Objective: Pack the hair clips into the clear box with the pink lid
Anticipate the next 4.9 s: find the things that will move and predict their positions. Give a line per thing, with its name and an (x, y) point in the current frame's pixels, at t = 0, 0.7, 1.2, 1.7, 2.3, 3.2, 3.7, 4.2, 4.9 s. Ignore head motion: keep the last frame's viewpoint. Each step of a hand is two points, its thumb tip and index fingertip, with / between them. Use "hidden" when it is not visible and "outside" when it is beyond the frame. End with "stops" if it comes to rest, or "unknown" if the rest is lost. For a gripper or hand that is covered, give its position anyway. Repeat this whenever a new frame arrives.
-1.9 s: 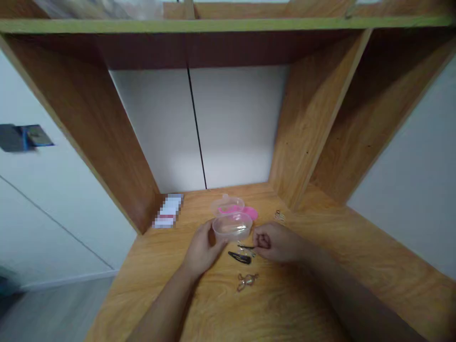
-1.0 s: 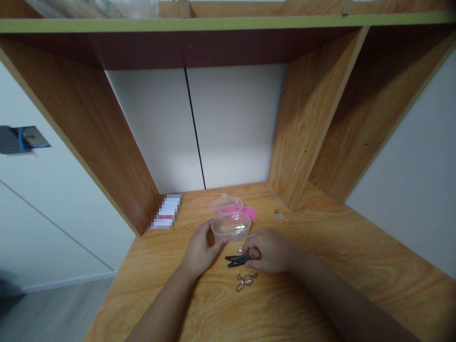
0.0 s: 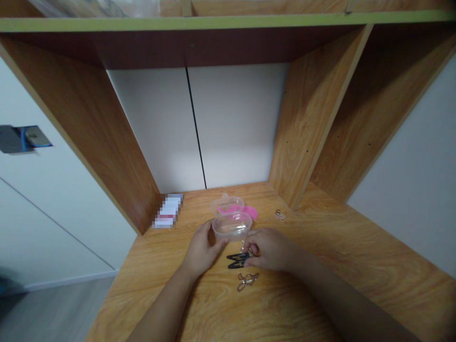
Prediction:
pair of black snap hair clips: (238, 260) (239, 263) (239, 268) (239, 270) (237, 272) (238, 227) (238, 232) (241, 238) hidden
right hand: (249, 266)/(248, 255) (247, 268)/(245, 257) (249, 269)/(246, 260) (243, 262)/(240, 252) (241, 262)/(237, 267) (246, 226)/(243, 226) (246, 226)/(244, 227) (247, 226)/(244, 226) (257, 256)/(257, 253)

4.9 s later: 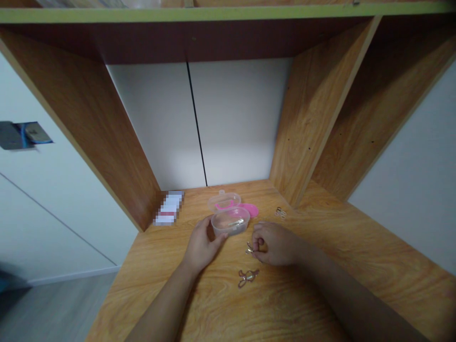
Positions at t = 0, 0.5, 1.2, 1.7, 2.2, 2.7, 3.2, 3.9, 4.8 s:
clear plastic box with hinged lid: (231, 221) (230, 221) (230, 221) (230, 221) (230, 222) (231, 222) (230, 222) (238, 233) (239, 233)
rose-gold bunny hair clip: (248, 276) (248, 277) (246, 253) (248, 251) (249, 247) (251, 249) (251, 250) (242, 227) (243, 234)
pale gold metal hair clip: (252, 250) (252, 250) (252, 250) (252, 250) (250, 252) (251, 253) (251, 254) (243, 230) (245, 236)
left hand: (225, 234)/(220, 216) (225, 234)/(220, 216) (225, 234)/(221, 216) (225, 234)/(220, 216) (224, 234)/(219, 216) (225, 234)/(220, 216) (224, 233)/(219, 216) (232, 245)/(228, 223) (233, 245)/(228, 223)
right hand: (258, 253)/(258, 250) (254, 282)/(254, 272) (253, 256)/(250, 250) (253, 254)/(249, 252) (256, 249)/(255, 248) (260, 258)/(259, 249) (262, 250)/(258, 249) (249, 229)/(246, 227) (250, 233)/(247, 230)

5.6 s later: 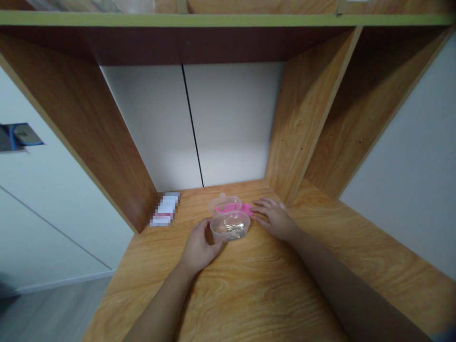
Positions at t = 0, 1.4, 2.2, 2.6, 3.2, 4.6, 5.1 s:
pink oval inner lid: (236, 209) (233, 215) (231, 222) stops
left hand: (223, 238)/(219, 222) (224, 238)/(219, 217) (225, 238)/(220, 218) (226, 239)/(221, 218) (225, 239)/(222, 218) (226, 235)/(227, 217) (223, 234)/(220, 211)
right hand: (255, 216)/(250, 211) (245, 224)/(239, 211) (242, 235)/(234, 219) (243, 231)/(234, 223) (244, 229)/(235, 223) (244, 236)/(233, 224) (248, 232)/(243, 225)

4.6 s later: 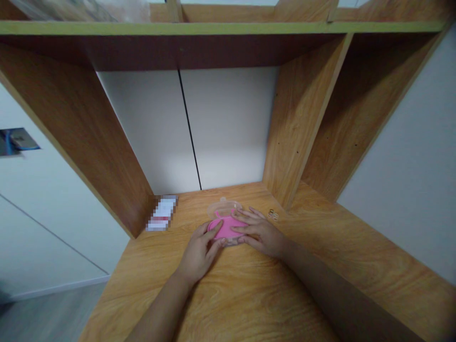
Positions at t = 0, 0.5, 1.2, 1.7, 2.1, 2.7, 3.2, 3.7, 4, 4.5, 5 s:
small black hair elastic: (271, 211) (271, 211) (271, 211) (271, 211) (271, 212) (269, 212) (268, 213) (268, 214) (264, 207) (242, 221) (240, 225)
left hand: (222, 239)/(224, 221) (220, 239)/(217, 215) stops
right hand: (241, 240)/(230, 228) (245, 236)/(240, 229) (262, 213)/(255, 208) (276, 207)/(271, 204) (274, 210)/(269, 210) (273, 210)/(267, 210) (269, 211)/(265, 215) (271, 213)/(270, 217) (266, 207)/(263, 209) (244, 221)/(238, 222) (245, 223)/(236, 223)

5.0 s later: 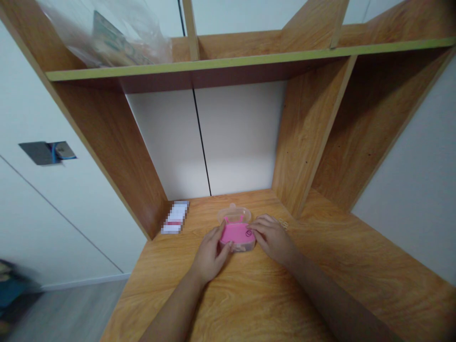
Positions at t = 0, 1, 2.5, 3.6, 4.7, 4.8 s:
small pale hair elastic: (284, 225) (284, 225) (284, 224) (286, 226) (249, 228) (249, 228)
right hand: (254, 231)/(245, 230) (260, 238)/(245, 231) (282, 220)/(277, 217) (298, 250)/(292, 245) (252, 227)/(258, 231) (253, 229)/(255, 231)

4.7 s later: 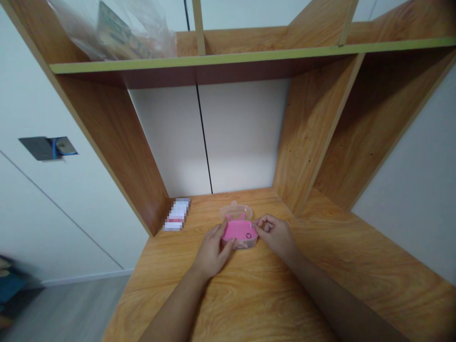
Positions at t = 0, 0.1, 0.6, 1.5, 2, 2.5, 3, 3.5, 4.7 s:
small white hair elastic: hidden hidden (288, 228) (289, 228) (288, 227) (289, 229) (288, 229) (261, 222) (253, 231)
right hand: (254, 225)/(260, 229) (255, 226)/(257, 228) (287, 212)/(283, 209) (290, 220)/(294, 228) (289, 224)/(295, 231) (291, 229)/(294, 232) (288, 229)/(297, 233) (262, 221)/(263, 224) (285, 224)/(286, 223)

